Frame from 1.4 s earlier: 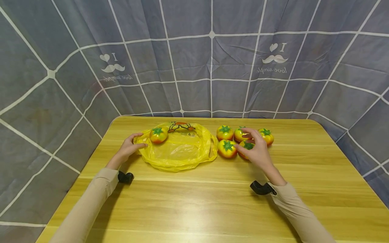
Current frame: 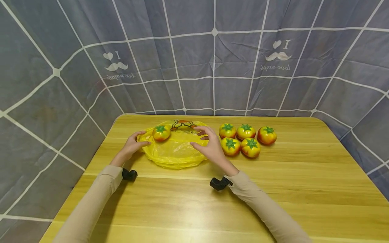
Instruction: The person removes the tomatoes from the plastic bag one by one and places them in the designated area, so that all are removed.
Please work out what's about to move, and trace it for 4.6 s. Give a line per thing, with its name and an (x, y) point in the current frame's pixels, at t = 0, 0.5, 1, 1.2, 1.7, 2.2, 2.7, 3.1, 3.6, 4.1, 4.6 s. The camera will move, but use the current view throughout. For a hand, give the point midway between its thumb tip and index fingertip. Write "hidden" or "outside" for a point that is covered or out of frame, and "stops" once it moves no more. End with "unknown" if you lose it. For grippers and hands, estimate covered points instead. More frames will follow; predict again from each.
right hand: (190, 136) (177, 134) (170, 130) (168, 129) (165, 129) (161, 130) (160, 132) (159, 132) (159, 135) (159, 136) (161, 134)

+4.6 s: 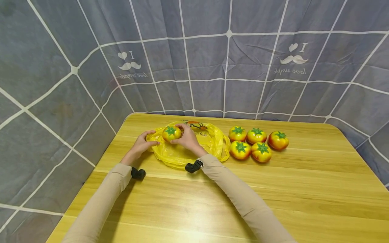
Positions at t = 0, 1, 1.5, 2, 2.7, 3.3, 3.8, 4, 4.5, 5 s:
yellow-red tomato with green stem: (172, 134) (184, 134) (191, 135) (200, 136) (220, 137) (236, 137) (251, 140) (257, 141) (274, 144) (288, 147)
right hand: (171, 134) (182, 134) (190, 135) (199, 135) (219, 136) (235, 139) (250, 140) (256, 142) (273, 145) (289, 147)

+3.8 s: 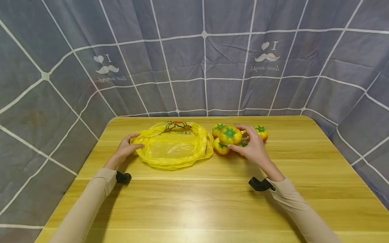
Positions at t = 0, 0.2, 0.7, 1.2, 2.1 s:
yellow-red tomato with green stem: (230, 136) (236, 137) (251, 138) (265, 140) (266, 148)
right hand: (230, 137) (236, 138) (252, 139) (266, 141) (266, 148)

